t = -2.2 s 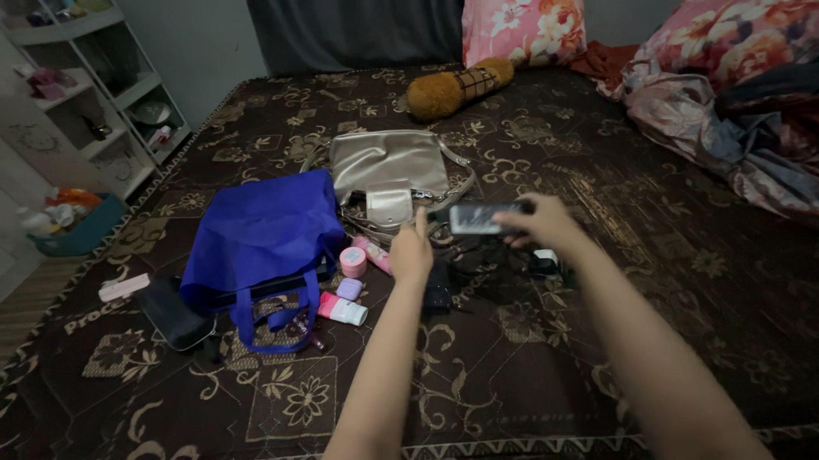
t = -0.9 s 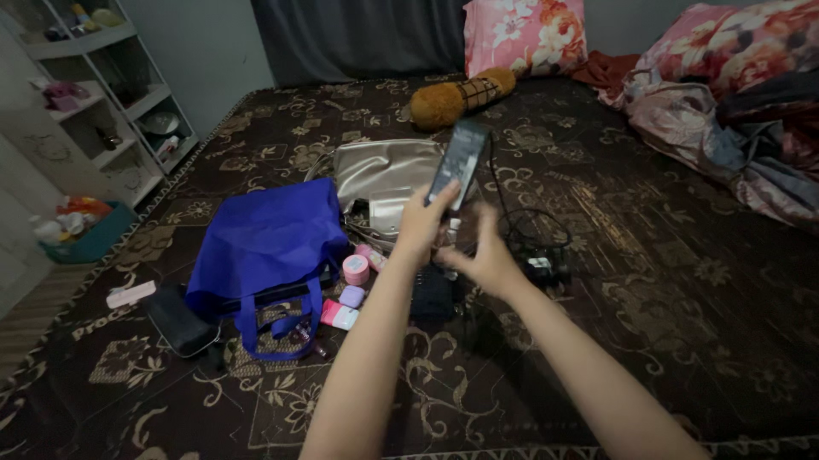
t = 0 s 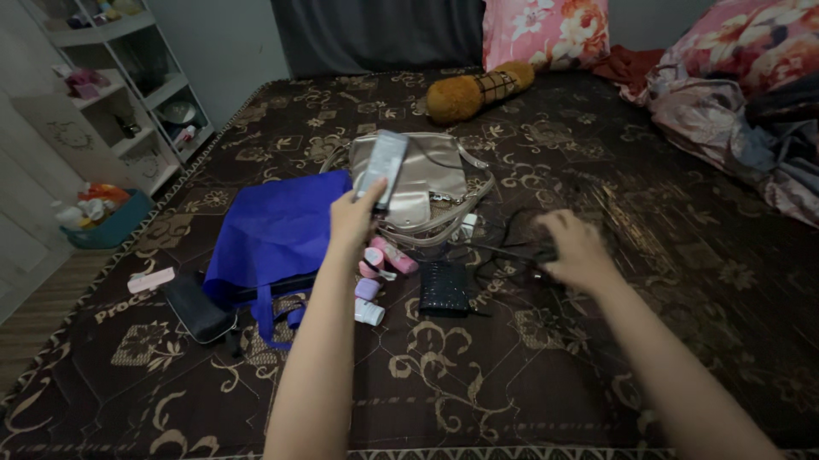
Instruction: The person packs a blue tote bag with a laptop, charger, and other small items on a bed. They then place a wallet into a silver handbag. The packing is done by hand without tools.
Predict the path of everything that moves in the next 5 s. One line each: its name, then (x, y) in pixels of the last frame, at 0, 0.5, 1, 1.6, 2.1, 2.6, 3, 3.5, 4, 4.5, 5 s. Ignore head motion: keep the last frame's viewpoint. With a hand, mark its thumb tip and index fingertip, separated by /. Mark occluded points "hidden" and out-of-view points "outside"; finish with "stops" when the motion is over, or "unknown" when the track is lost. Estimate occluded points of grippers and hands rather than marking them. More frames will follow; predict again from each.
black laptop charger with cable: (383, 169) (428, 160) (394, 214) (440, 267) (445, 281) (442, 285) (434, 273) (425, 246) (442, 256) (417, 268) (387, 254)
left hand: (383, 181)/(381, 196) (415, 168)/(415, 194) (384, 203)/(388, 232) (448, 245)/(446, 231) (450, 279)/(433, 271) (437, 302)/(424, 289) (426, 267)/(428, 268) (429, 243)/(407, 240) (462, 257)/(452, 248) (417, 250)/(418, 249) (374, 234)/(389, 231)
right hand: (547, 266)/(539, 227) (463, 219)/(490, 195) (487, 239)/(485, 226) (473, 236)/(464, 226) (474, 286)/(474, 276) (456, 277)/(458, 266) (468, 283)/(473, 254) (474, 251)/(483, 250) (455, 271)/(460, 234) (470, 296)/(476, 254) (467, 333)/(469, 262)

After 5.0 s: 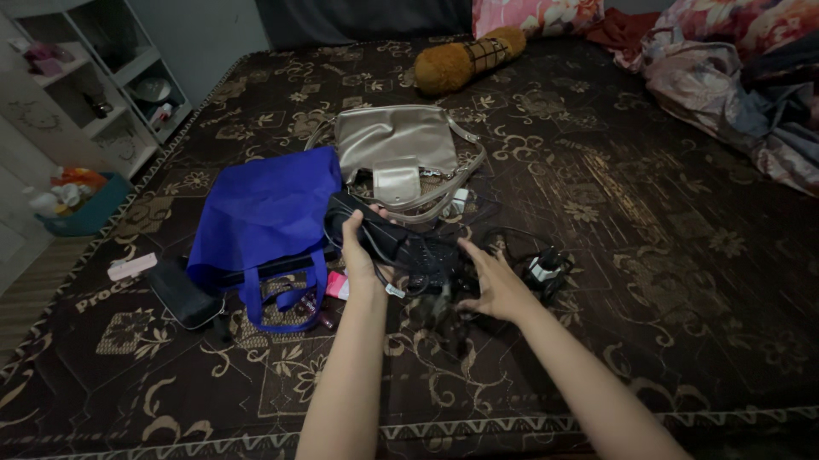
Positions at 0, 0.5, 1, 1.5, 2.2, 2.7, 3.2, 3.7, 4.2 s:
black laptop charger with cable: (374, 233) (357, 239) (425, 255) (463, 271) (414, 283) (440, 288) stops
left hand: (359, 213)/(375, 209) (350, 215)/(353, 213) (435, 259)/(415, 236) (480, 282)/(468, 252) (409, 273)/(406, 265) (448, 275)/(423, 262) (429, 272)/(426, 266) (424, 264)/(415, 268) (406, 270)/(401, 266)
right hand: (458, 309)/(459, 238) (461, 288)/(474, 269) (491, 245)/(479, 238) (491, 247)/(482, 224) (490, 255)/(496, 242) (492, 251)/(484, 260) (426, 309)/(441, 265) (433, 300)/(445, 288) (429, 301)/(449, 297)

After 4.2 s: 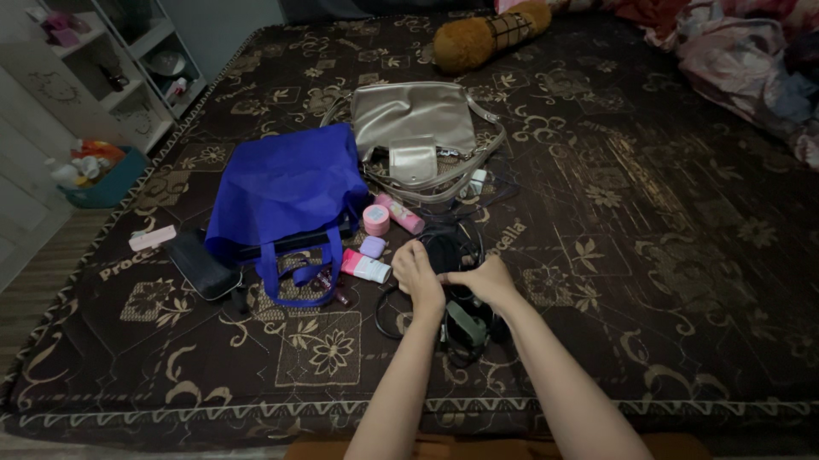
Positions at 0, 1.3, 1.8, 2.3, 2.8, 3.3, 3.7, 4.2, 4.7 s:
black laptop charger with cable: (448, 268) (309, 239) (286, 250) (311, 252) (368, 238) (380, 274) (298, 247) (298, 235) (305, 234)
blue tote bag: (287, 189) (287, 189) (287, 189) (287, 189) (285, 187) (294, 188) (290, 178) (273, 171) (286, 175)
left hand: (419, 248)/(414, 244) (252, 224)/(266, 214) (224, 242)/(237, 233) (267, 298)/(280, 285) (267, 251)/(267, 260) (236, 158)/(241, 181) (211, 129)/(217, 135) (195, 163)/(194, 149) (247, 194)/(199, 168)
right hand: (442, 279)/(462, 276) (308, 254)/(324, 237) (288, 251)/(307, 245) (322, 252)/(331, 233) (382, 241)/(378, 213) (388, 270)/(377, 237) (298, 241)/(312, 241) (291, 210)/(302, 213) (309, 206)/(328, 214)

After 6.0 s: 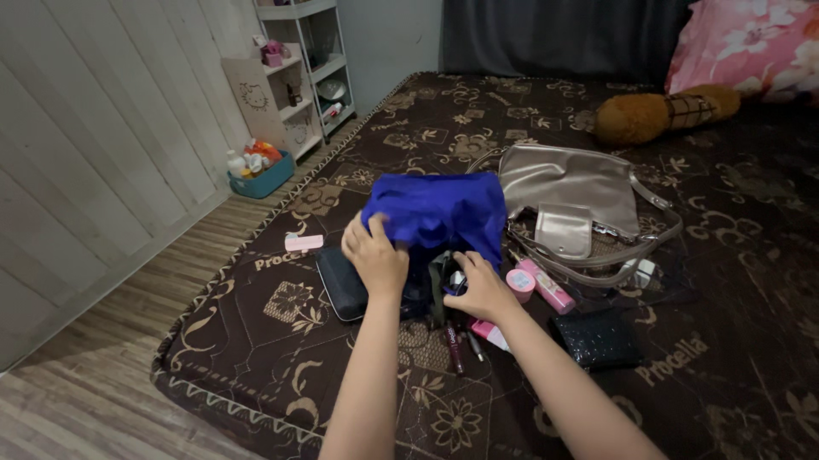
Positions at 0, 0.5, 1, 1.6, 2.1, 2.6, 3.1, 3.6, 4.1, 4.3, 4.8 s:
black laptop charger with cable: (442, 275) (442, 276) (448, 261) (445, 257) (439, 266) (446, 262) (446, 262) (446, 262) (446, 262) hidden hidden
left hand: (399, 238)/(384, 222) (411, 227)/(413, 213) (405, 240)/(417, 215) (414, 259)/(404, 238) (405, 242)/(405, 226) (388, 267)/(389, 240) (397, 247)/(404, 239) (403, 273)/(411, 249) (412, 279)/(397, 273) (481, 273)/(470, 258) (598, 280)/(593, 263)
right hand: (446, 301)/(458, 251) (449, 308)/(454, 256) (453, 275)/(473, 239) (433, 309)/(447, 260) (459, 252)/(461, 247) (456, 264)/(458, 253) (429, 281)/(419, 253) (443, 273)/(442, 266) (497, 277)/(495, 262) (546, 283)/(549, 266) (628, 288)/(640, 265)

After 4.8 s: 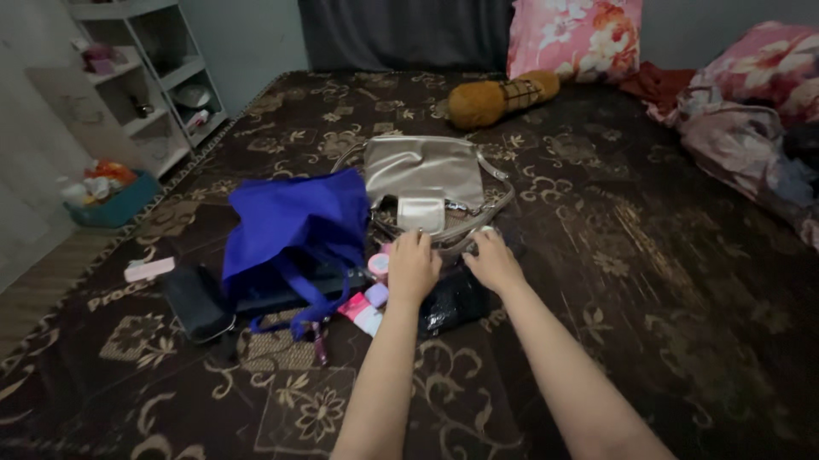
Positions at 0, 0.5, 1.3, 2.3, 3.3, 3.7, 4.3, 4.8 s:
silver handbag: (422, 178) (423, 176) (436, 200) (443, 208) (463, 217) (459, 209) (494, 203) (519, 176)
left hand: (436, 253)/(428, 238) (421, 256)/(412, 246) (403, 229)/(409, 234) (524, 203)/(532, 190) (436, 211)/(424, 206) (445, 189)/(433, 173) (464, 151)/(454, 130) (513, 175)/(508, 176)
right hand: (464, 255)/(472, 233) (439, 263)/(443, 240) (409, 263)/(429, 265) (496, 239)/(512, 208) (519, 225)/(529, 210) (524, 238)/(504, 231) (537, 174)/(533, 172) (578, 159)/(562, 166)

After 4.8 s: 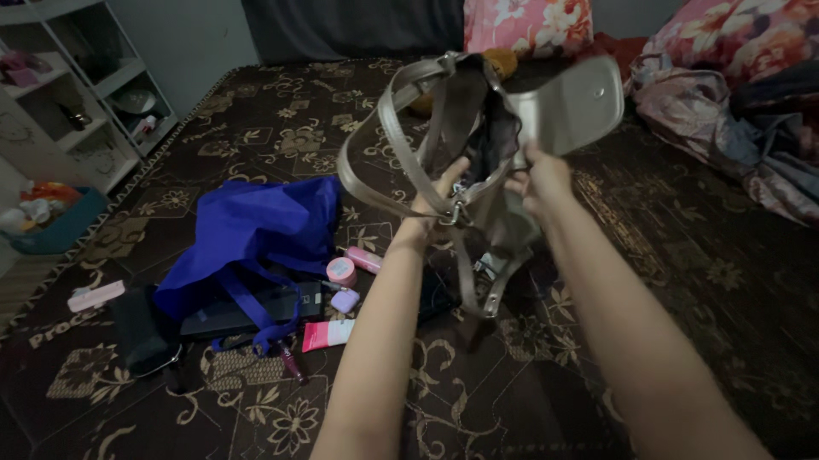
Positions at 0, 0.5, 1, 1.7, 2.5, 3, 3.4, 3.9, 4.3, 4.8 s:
silver handbag: (476, 160) (481, 180) (463, 168) (483, 201) (448, 199) (426, 214) (421, 204) (420, 186) (453, 224) (449, 224)
black glossy wallet: (434, 295) (434, 295) (434, 295) (434, 295) (434, 295) (395, 313) (435, 258) (502, 211) (554, 185) (527, 212)
left hand: (465, 161)/(462, 161) (417, 172)/(416, 176) (411, 173)/(411, 165) (457, 202)/(445, 180) (418, 189)/(407, 169) (388, 195)/(386, 189) (399, 208)/(393, 178) (433, 147)/(439, 110) (474, 194)/(478, 173) (473, 211)/(484, 180)
right hand: (529, 139)/(514, 147) (539, 140)/(525, 149) (528, 164)/(518, 165) (517, 181)/(529, 191) (420, 270)/(417, 262) (410, 326)/(388, 285) (453, 258)/(453, 249) (529, 206)/(526, 212) (574, 179)/(566, 190) (527, 206)/(529, 205)

